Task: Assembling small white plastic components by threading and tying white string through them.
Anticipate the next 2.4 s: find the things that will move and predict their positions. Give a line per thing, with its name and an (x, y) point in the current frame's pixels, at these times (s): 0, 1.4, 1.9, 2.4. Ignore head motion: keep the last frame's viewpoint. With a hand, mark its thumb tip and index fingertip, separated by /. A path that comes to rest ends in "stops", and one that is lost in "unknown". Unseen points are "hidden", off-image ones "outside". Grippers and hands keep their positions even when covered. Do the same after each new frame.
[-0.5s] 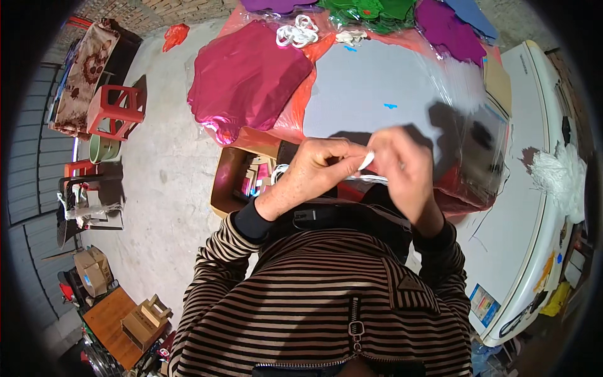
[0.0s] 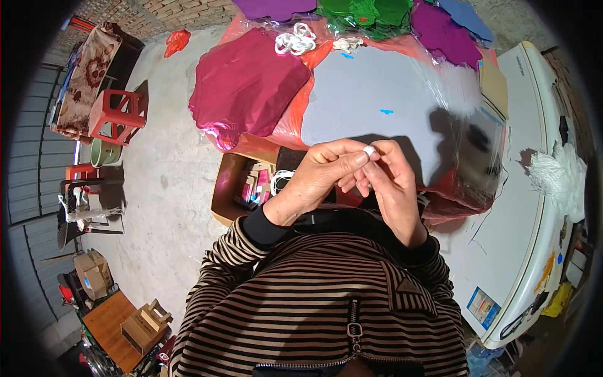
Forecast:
small coiled white string bundle: (369, 151) (308, 34) stops
left hand: (359, 153)/(375, 157) (345, 16)/outside (406, 74)/(411, 68) (465, 120)/(461, 116)
right hand: (372, 160)/(365, 156) (572, 190)/(572, 188) unknown

